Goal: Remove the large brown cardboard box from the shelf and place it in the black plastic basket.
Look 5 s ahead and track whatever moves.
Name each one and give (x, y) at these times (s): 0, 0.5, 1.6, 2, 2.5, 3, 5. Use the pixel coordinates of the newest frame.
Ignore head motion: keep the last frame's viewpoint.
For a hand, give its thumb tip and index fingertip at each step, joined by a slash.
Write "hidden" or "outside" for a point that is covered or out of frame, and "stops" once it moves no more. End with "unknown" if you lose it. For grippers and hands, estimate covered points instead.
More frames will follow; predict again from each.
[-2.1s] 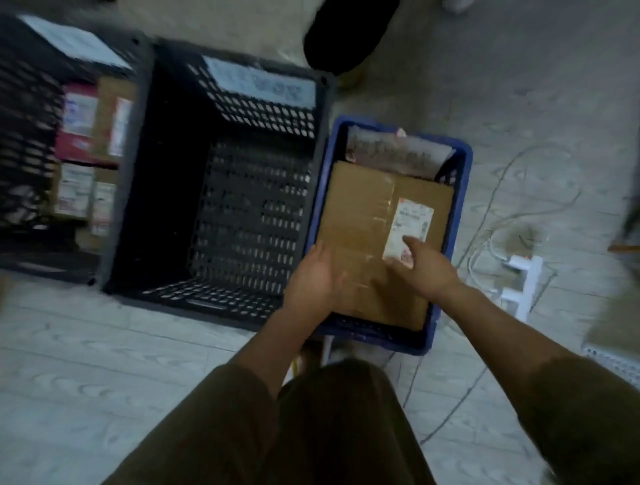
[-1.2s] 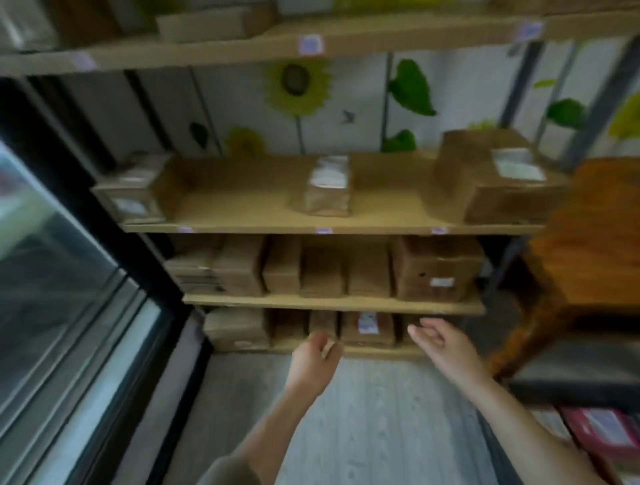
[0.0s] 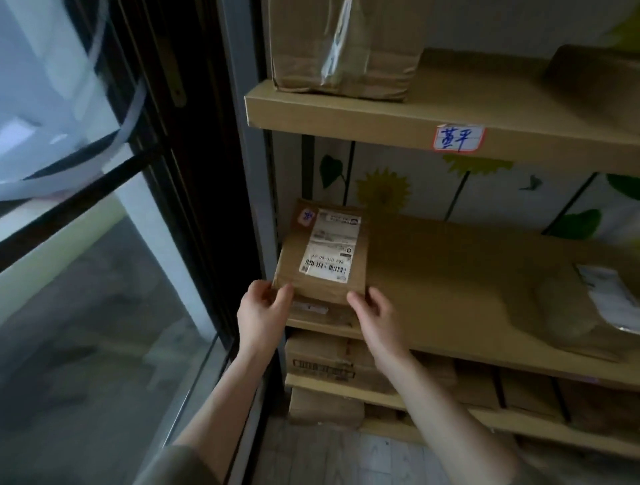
small taped brown parcel with shipping label: (322, 262) (328, 257) (315, 288) stops
large brown box with printed handling symbols: (335, 362) (335, 362) (347, 342) (348, 359) (354, 388) (323, 367) hidden
left hand: (288, 284)/(284, 290) (285, 290)/(280, 290) (299, 347)/(288, 348) (295, 383)/(283, 388) (316, 438)/(297, 418) (385, 464)/(357, 424) unknown
right hand: (347, 293)/(345, 287) (348, 303)/(357, 287) (390, 357)/(407, 351) (398, 399)/(417, 391) (418, 451)/(427, 445) (380, 454)/(373, 451) unknown

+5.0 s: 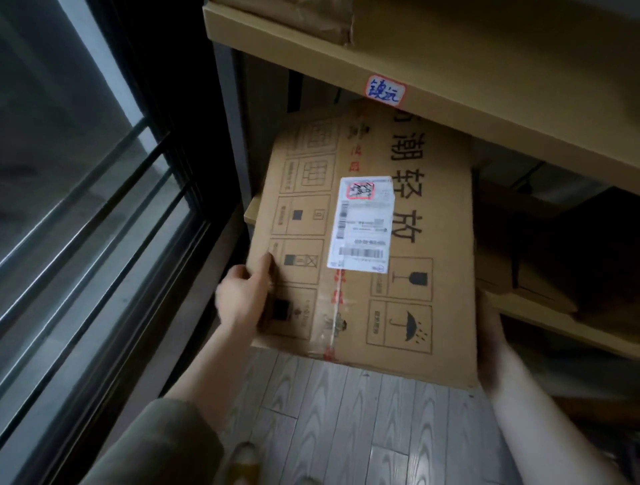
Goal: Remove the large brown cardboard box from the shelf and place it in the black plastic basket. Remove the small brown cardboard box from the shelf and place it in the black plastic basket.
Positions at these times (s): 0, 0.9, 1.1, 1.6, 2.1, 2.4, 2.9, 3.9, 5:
small oblong brown box with blue-topped label: (444, 213) (444, 213) (444, 213) (444, 213) (444, 213) (444, 213) (444, 213) (444, 213) (416, 209)

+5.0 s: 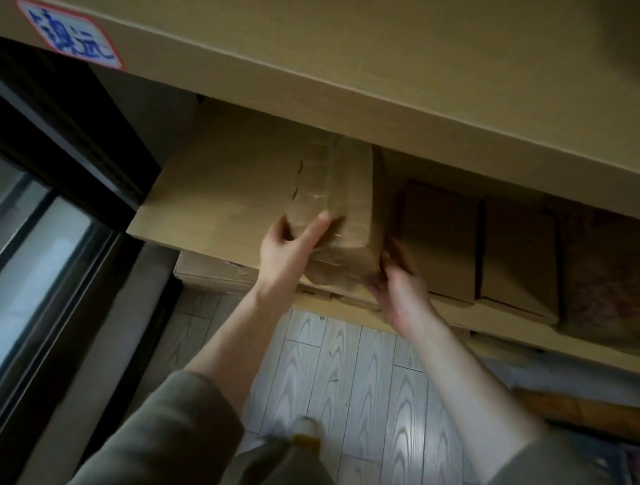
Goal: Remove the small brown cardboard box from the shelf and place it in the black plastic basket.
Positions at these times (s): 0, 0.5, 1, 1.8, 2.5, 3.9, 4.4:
small oblong brown box with blue-topped label: (338, 210) (346, 230) (356, 226) outside outside outside outside
left hand: (332, 216)/(297, 215) (356, 297)/(373, 258) (366, 287)/(382, 264) outside outside outside outside
right hand: (377, 252)/(379, 234) (383, 263)/(356, 255) (386, 262)/(376, 253) outside outside outside outside

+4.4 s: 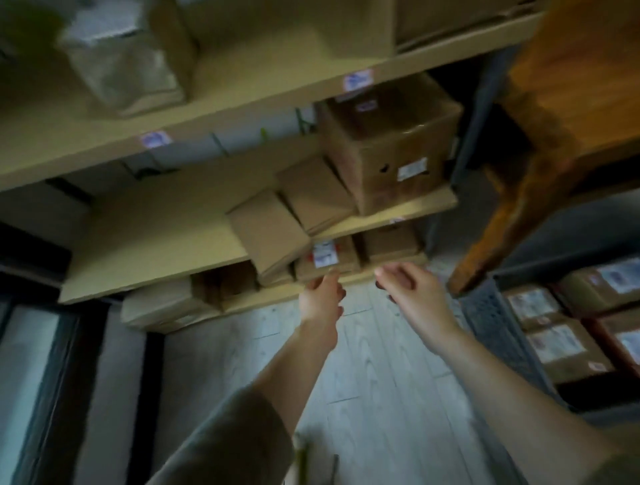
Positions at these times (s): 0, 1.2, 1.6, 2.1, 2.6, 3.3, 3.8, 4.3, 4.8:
flat brown mailer box with handwritten corner: (268, 233) (254, 228) (237, 214) (229, 215) stops
flat brown mailer box with two red-edged stickers: (316, 193) (316, 193) (316, 193) (319, 200) (295, 197) (363, 291) (593, 369) (594, 339) (575, 346)
left hand: (335, 270)/(341, 279) (226, 254)/(234, 254) (214, 230)/(212, 234) (242, 225)/(244, 217) (275, 228)/(276, 227) (341, 315)/(331, 306) (559, 350)/(547, 346) (567, 319)/(558, 318) (545, 334)/(535, 332)
right hand: (372, 270)/(376, 272) (250, 250)/(252, 241) (250, 232)/(262, 226) (304, 245)/(307, 210) (309, 216)/(318, 208) (397, 324)/(395, 312) (635, 412)/(627, 412) (600, 366)/(599, 368) (570, 361)/(569, 365)

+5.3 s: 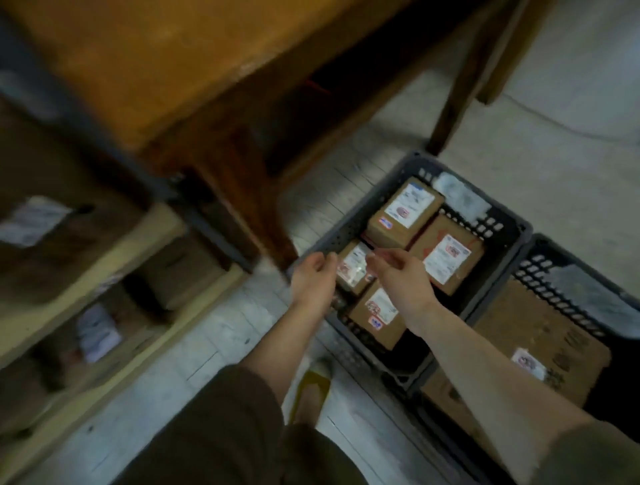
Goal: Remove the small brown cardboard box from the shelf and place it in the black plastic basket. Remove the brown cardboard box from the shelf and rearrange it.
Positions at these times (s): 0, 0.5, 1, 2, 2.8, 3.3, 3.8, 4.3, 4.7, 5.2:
big taped brown carton with purple print: (60, 215) (60, 215) (56, 189) outside outside (49, 178) (20, 149) (91, 222) stops
small square brown box with black logo: (180, 275) (180, 275) (180, 275) (180, 275) (180, 275) (180, 275) (180, 275) (180, 275) (174, 278) (160, 290)
left hand: (332, 252)/(333, 255) outside outside outside outside outside outside (127, 350)/(138, 346) (174, 299)/(173, 298) (152, 309)/(163, 303)
right hand: (366, 254)/(366, 256) outside/(31, 305) outside outside outside outside/(20, 137) outside/(14, 161) (183, 304)/(187, 302) (200, 287)/(203, 263) (187, 303)/(186, 272)

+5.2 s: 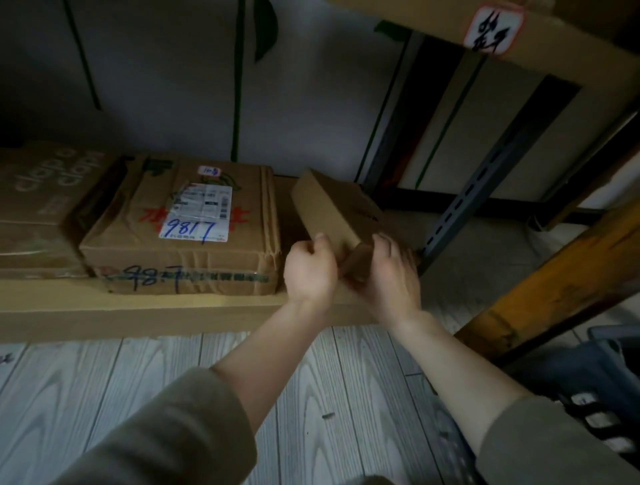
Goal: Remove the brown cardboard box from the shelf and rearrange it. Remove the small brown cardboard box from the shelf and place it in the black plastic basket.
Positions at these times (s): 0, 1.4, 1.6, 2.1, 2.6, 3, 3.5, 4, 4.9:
small square brown box with black logo: (342, 220) (442, 298) outside outside outside outside outside outside hidden
brown box marked 9817: (188, 222) (188, 222) (188, 222) (188, 222) (188, 222) (188, 222) (188, 222) (188, 222) (193, 207)
left hand: (314, 233)/(321, 243) (393, 305)/(364, 308) (632, 379)/(498, 374) outside outside outside outside unknown
right hand: (339, 273)/(376, 231) (619, 341)/outside outside unknown

